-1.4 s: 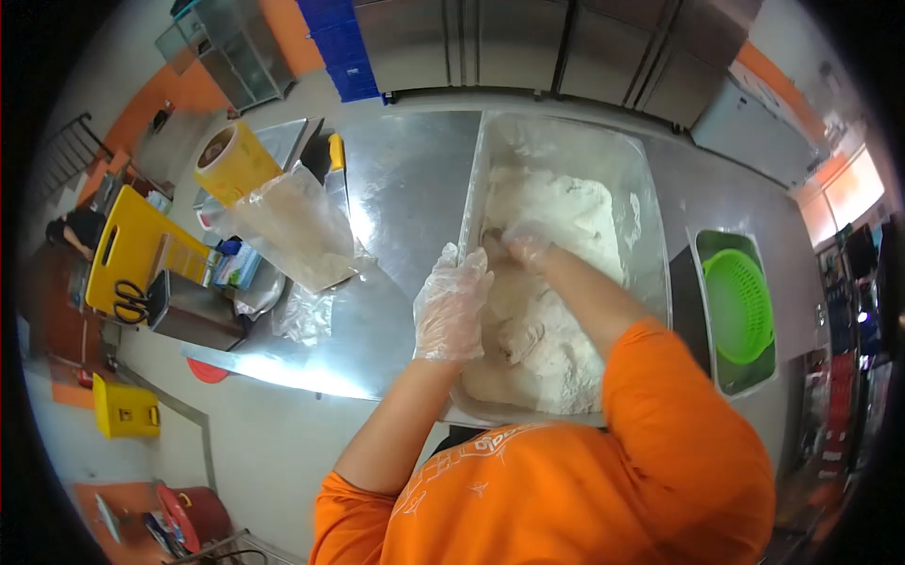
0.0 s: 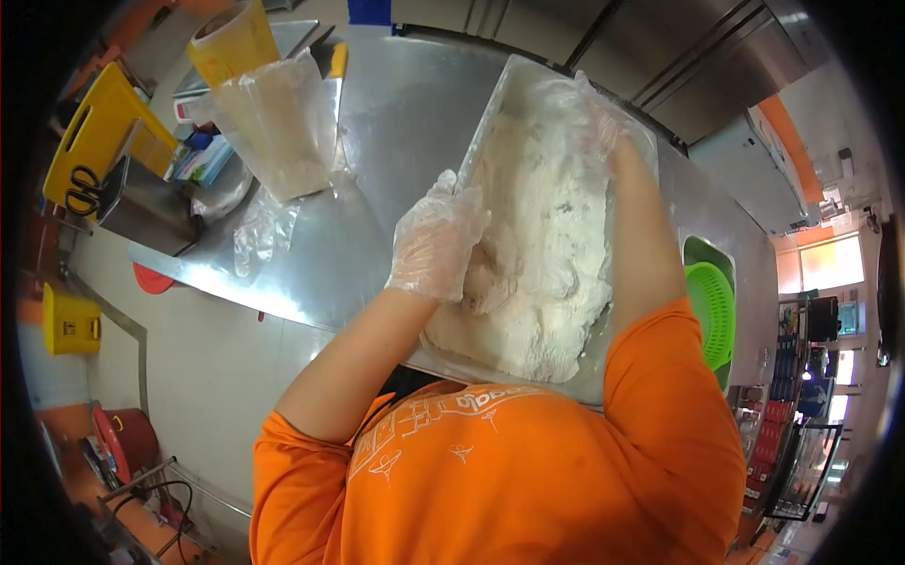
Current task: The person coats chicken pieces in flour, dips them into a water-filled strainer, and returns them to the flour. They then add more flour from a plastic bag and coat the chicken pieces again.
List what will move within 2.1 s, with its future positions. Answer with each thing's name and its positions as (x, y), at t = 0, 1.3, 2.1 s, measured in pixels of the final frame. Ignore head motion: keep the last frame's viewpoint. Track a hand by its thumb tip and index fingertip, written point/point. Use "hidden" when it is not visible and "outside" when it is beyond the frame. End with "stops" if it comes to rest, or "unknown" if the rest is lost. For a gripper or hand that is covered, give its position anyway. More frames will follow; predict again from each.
left hand: (474, 224)/(478, 204) (503, 227)/(491, 202) (465, 327)/(461, 313)
right hand: (579, 101)/(574, 117) (513, 234)/(516, 191) (568, 293)/(578, 285)

